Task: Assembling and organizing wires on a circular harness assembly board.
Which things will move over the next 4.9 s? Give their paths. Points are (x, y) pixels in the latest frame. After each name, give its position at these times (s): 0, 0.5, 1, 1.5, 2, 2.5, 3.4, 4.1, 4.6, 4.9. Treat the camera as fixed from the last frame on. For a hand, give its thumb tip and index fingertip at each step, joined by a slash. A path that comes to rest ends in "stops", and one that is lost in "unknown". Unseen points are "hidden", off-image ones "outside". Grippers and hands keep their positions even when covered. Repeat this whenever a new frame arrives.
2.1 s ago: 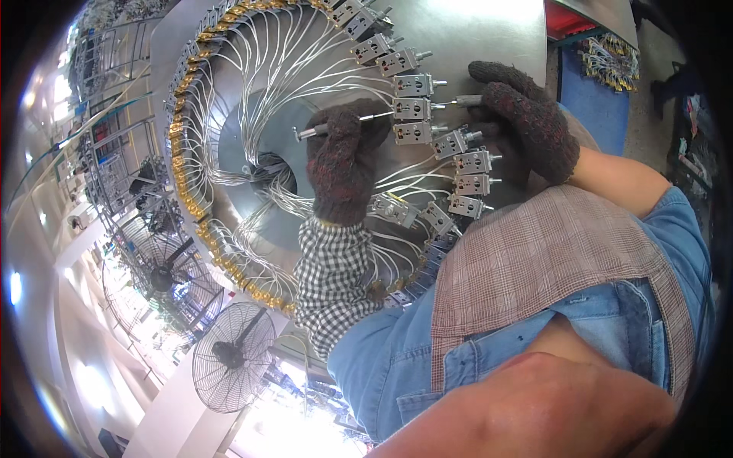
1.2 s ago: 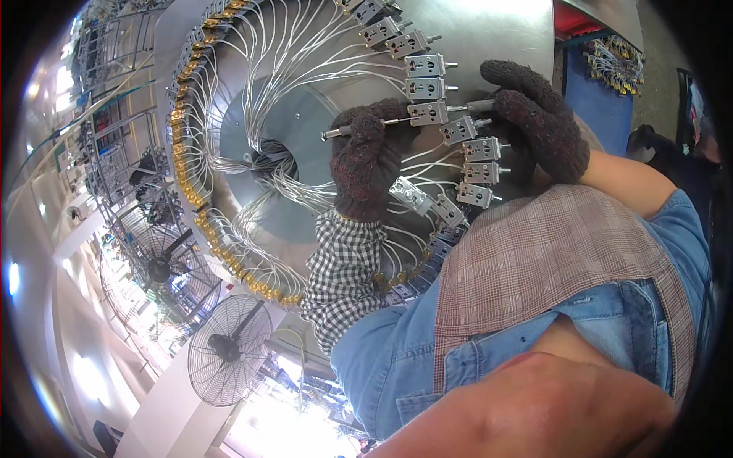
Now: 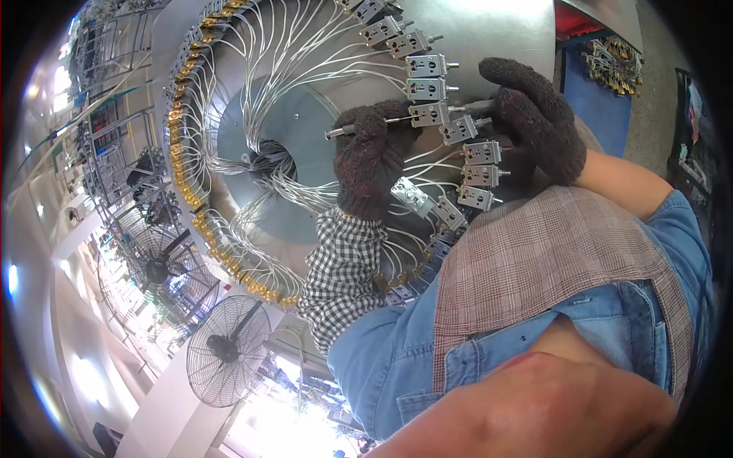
left hand: (373, 120)/(381, 110) (396, 122)/(395, 110) (371, 113)/(387, 109) (369, 115)/(384, 107) (369, 114)/(383, 106) (369, 113)/(384, 108) (365, 112)/(391, 103) (372, 119)/(383, 109) (372, 118)/(380, 110) (366, 117)/(378, 109)
right hand: (499, 115)/(492, 83) (507, 97)/(488, 81) (509, 104)/(486, 79) (502, 127)/(492, 83) (505, 108)/(488, 79) (507, 119)/(492, 81) (498, 134)/(496, 90) (508, 105)/(490, 84) (507, 113)/(494, 80) (513, 128)/(496, 86)

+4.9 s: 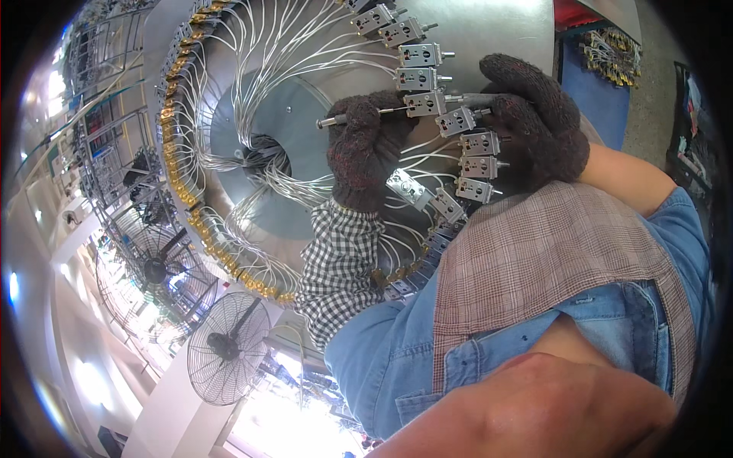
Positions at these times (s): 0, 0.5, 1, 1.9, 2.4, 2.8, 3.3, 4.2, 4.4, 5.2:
slim silver screwdriver: (359, 116) (358, 116) (358, 115) (357, 115) (356, 114) (356, 115) (357, 114) (357, 112) (344, 111) hidden
gray-handled adjusting tool: (486, 98) (484, 98) (485, 98) (483, 99) (483, 95) (482, 95) (483, 95) (488, 95) (500, 69) hidden
left hand: (359, 108)/(371, 100) (360, 109)/(371, 101) (359, 108)/(372, 101) (354, 112)/(382, 95) (353, 108)/(373, 99) (358, 109)/(377, 97) (357, 108)/(372, 101) (359, 107)/(383, 98) (336, 104)/(358, 97) outside
right hand: (510, 117)/(492, 74) (503, 102)/(486, 65) (502, 112)/(489, 65) (499, 108)/(487, 73) (503, 102)/(490, 60) (488, 129)/(488, 82) (500, 97)/(484, 70) (508, 102)/(493, 60) (515, 70)/(500, 32) outside

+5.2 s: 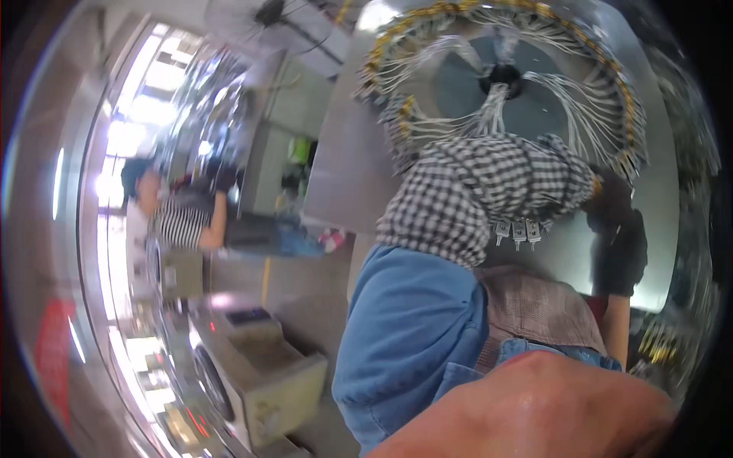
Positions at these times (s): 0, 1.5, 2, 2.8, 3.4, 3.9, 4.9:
bundle of silver wires with metal and brass ends: (481, 117) (482, 122) (474, 111) (445, 61) (458, 58) (435, 70) (346, 109)
bundle of silver wires with metal and brass ends: (567, 103) (567, 103) (569, 88) (540, 43) (531, 39) (561, 55) (608, 45)
left hand: (608, 231)/(612, 225) (503, 114)/(472, 88) (484, 109)/(477, 102) (453, 68)/(454, 63) (471, 69)/(468, 61) (455, 74)/(449, 66) (360, 102)/(356, 92)
right hand: (615, 224)/(628, 211) (629, 201)/(632, 174) (548, 100)/(549, 63) (531, 54)/(523, 52) (531, 58)/(524, 58) (544, 70)/(543, 61) (594, 39)/(595, 33)

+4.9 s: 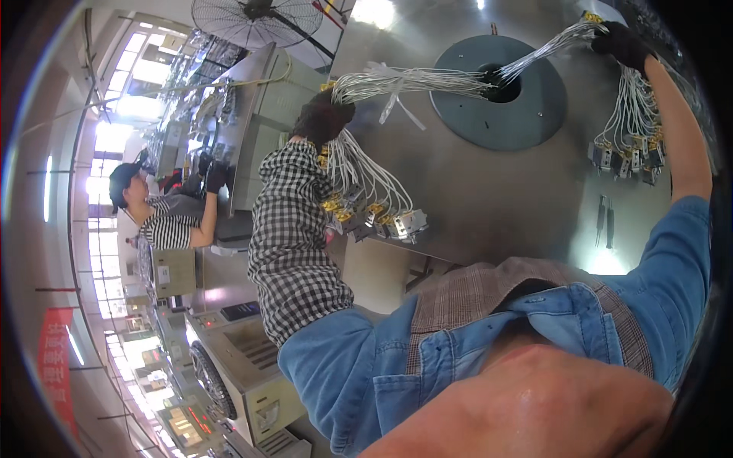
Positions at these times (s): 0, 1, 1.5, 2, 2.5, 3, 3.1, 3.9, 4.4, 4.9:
bundle of silver wires with metal and brass ends: (334, 114) (328, 235) (360, 444) outside outside outside outside outside outside outside
bundle of silver wires with metal and brass ends: (613, 52) hidden hidden (301, 288) (277, 349) (304, 430) (312, 443) outside outside outside
left hand: (349, 108)/(345, 97) (238, 233)/(239, 225) (332, 445)/(331, 444) outside outside outside outside outside outside outside

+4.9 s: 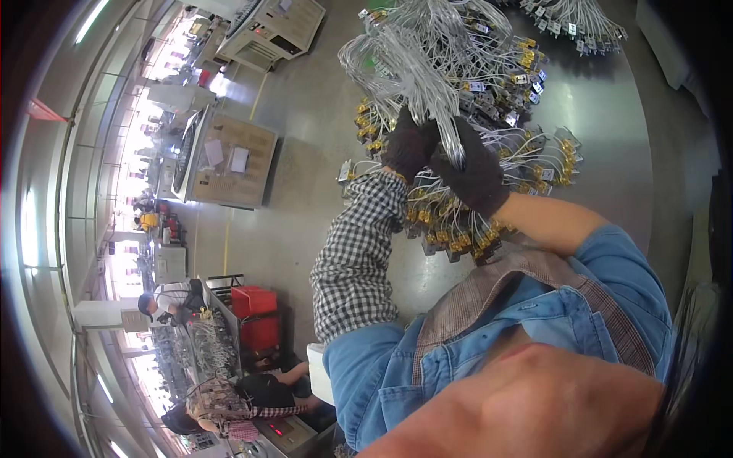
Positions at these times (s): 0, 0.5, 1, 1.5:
bundle of silver wires with metal and brass ends: (456, 160) (467, 159) (483, 175) (482, 170)
left hand: (443, 126)/(424, 106) (443, 124)/(423, 107) (428, 158)/(386, 139) (396, 249)/(362, 245)
right hand: (436, 163)/(454, 120) (456, 180)/(471, 127) (476, 209)/(504, 149) (496, 206)/(518, 150)

